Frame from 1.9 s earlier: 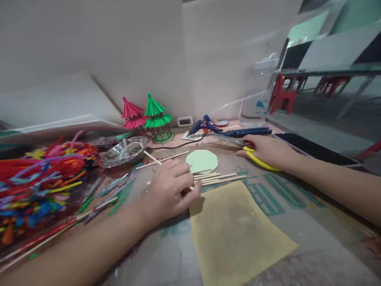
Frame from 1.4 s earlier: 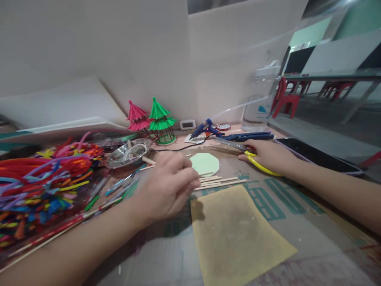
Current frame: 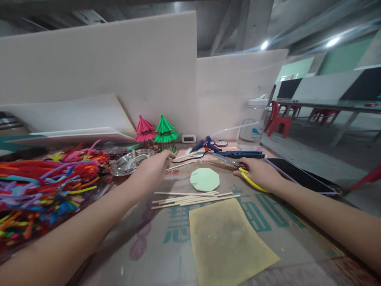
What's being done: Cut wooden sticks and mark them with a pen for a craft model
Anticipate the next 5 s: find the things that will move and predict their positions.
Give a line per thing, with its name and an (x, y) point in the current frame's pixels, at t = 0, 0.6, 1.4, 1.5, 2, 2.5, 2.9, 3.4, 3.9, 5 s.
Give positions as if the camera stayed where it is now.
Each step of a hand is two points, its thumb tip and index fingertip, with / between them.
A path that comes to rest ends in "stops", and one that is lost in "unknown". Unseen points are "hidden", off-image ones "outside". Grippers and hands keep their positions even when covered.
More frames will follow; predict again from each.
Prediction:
yellow and red handled scissors: (239, 168) (246, 157) (237, 180) (237, 181) (240, 182) (237, 182) (238, 181) (238, 187) (238, 185) (239, 182)
thin wooden stick: (176, 158) (185, 157) (191, 165) (191, 165) (194, 167) (193, 165) (192, 170) (194, 172) hidden hidden
left hand: (169, 161)/(174, 159) (181, 163)/(190, 166) (177, 174)/(197, 169) (181, 174)/(191, 183) (194, 173)/(200, 181) (194, 176)/(198, 182) (190, 175)/(193, 188) (184, 182)/(187, 193) (187, 185)/(189, 198) (186, 179)/(191, 190)
right hand: (235, 170)/(238, 165) (231, 167)/(233, 153) (222, 198)/(221, 170) (222, 198)/(221, 170) (223, 198)/(221, 176) (222, 193)/(225, 181) (224, 194)/(218, 167) (220, 204)/(218, 176) (221, 199)/(233, 192) (220, 205)/(219, 170)

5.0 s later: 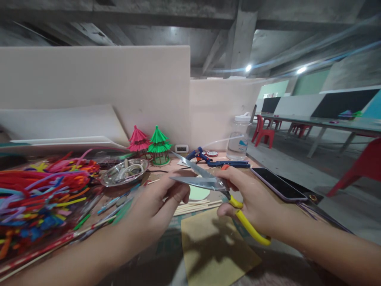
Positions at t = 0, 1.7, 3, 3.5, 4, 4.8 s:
yellow and red handled scissors: (226, 191) (217, 195) (223, 177) (221, 186) (217, 200) (218, 213)
thin wooden stick: hidden (189, 177) (163, 145) (180, 161) (181, 179) (183, 180)
left hand: (181, 189)/(184, 198) (185, 181)/(185, 192) (163, 145)/(172, 149) (183, 164)/(185, 172) (183, 178)/(187, 188) (183, 182)/(187, 181)
right hand: (210, 212)/(209, 180) (210, 213)/(204, 198) (216, 184)/(216, 181) unknown

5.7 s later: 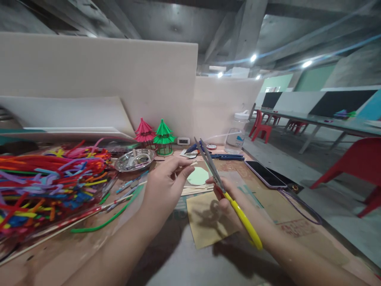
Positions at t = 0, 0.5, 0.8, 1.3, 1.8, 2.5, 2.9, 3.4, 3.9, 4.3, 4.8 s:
yellow and red handled scissors: (221, 185) (216, 193) (216, 193) (216, 193) (216, 193) (220, 186) (222, 184) (219, 189) (218, 191) (226, 175) (230, 166)
thin wooden stick: (191, 165) (192, 168) (193, 168) (192, 167) (193, 168) (191, 165) (191, 162) (184, 167) (178, 173) (157, 170) (171, 163)
left hand: (191, 166)/(193, 167) (191, 170)/(194, 170) (193, 172)/(195, 171) (192, 170)/(193, 170) (191, 171)/(194, 171) (191, 164)/(195, 170) (196, 159)/(196, 173) (183, 165)/(172, 193) (175, 162)/(174, 193) (159, 134)/(161, 144) (159, 155)/(158, 156)
right hand: (216, 199)/(207, 183) (208, 204)/(202, 193) (208, 201)/(204, 196) (207, 202)/(204, 195) (207, 204)/(201, 189) (211, 196)/(207, 189) (214, 194)/(209, 182) (208, 197)/(207, 187) (207, 200)/(205, 189) (217, 183)/(215, 175) (224, 170)/(226, 164)

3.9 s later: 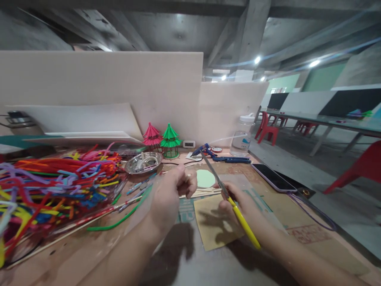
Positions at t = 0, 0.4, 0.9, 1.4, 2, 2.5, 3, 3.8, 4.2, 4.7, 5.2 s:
yellow and red handled scissors: (226, 193) (234, 178) (237, 169) (233, 173) (231, 173) (230, 172) (234, 171) (221, 181) stops
thin wooden stick: (187, 175) (167, 172) (178, 166) stops
thin wooden stick: hidden (191, 189) (191, 189) (191, 189) (197, 181) (198, 180) (193, 175) (195, 180) (194, 182) stops
left hand: (186, 164)/(185, 194) (170, 139)/(171, 147) (167, 158)/(166, 159) (175, 175)/(175, 177) (194, 184)/(197, 183) (196, 182)/(199, 182) (192, 178)/(196, 177) (194, 182)/(199, 183) (192, 185)/(199, 181) (189, 187)/(201, 180) (189, 188)/(199, 182)
right hand: (215, 202)/(213, 191) (225, 185)/(223, 178) (231, 173)/(232, 167) (227, 179)/(228, 171) (226, 178)/(228, 171) (225, 177)/(227, 171) (223, 176)/(224, 166) (218, 186)/(218, 176) (219, 187)/(218, 177) (220, 187)/(218, 178) (218, 190)/(217, 179)

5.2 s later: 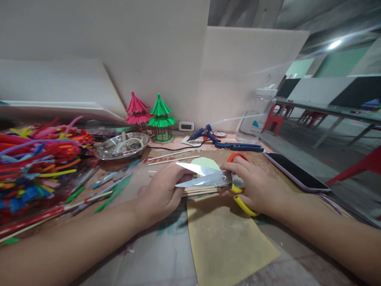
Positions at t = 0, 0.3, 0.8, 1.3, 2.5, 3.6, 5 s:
yellow and red handled scissors: (226, 179) (227, 181) (226, 177) (225, 178) (228, 175) (225, 182) (226, 171)
thin wooden stick: (189, 176) (187, 175) (186, 175) (186, 174) (191, 172) (189, 178) (184, 147)
left hand: (179, 183)/(194, 176) (184, 178)/(195, 176) (186, 174)/(195, 175) (182, 177)/(193, 173) (188, 174)/(193, 177) (186, 178)/(196, 180) (186, 144)/(196, 167)
right hand: (221, 187)/(220, 171) (218, 190)/(221, 178) (218, 187)/(222, 170) (217, 190)/(220, 171) (218, 185)/(222, 169) (217, 196)/(220, 175) (221, 180)/(220, 170)

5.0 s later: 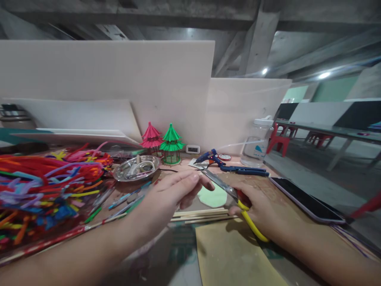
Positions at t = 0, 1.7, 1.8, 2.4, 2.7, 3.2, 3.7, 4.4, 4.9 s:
yellow and red handled scissors: (235, 195) (238, 193) (240, 196) (237, 203) (237, 203) (238, 206) (243, 197) (236, 203) (233, 205)
thin wooden stick: (197, 174) (198, 177) (199, 184) (199, 191) (198, 192) (198, 193) (202, 184) (197, 197) (197, 202)
left hand: (200, 173)/(207, 192) (204, 178)/(213, 188) (206, 183)/(212, 193) (209, 192)/(213, 194) (208, 193)/(211, 194) (209, 195)/(212, 196) (207, 181)/(211, 192) (202, 195)/(206, 201) (203, 205)/(210, 209)
right hand: (230, 205)/(228, 194) (231, 202)/(233, 190) (233, 206)/(233, 193) (227, 214)/(230, 194) (226, 214)/(229, 195) (228, 218)/(228, 200) (234, 201)/(232, 188) (228, 214)/(228, 196) (225, 216)/(226, 196)

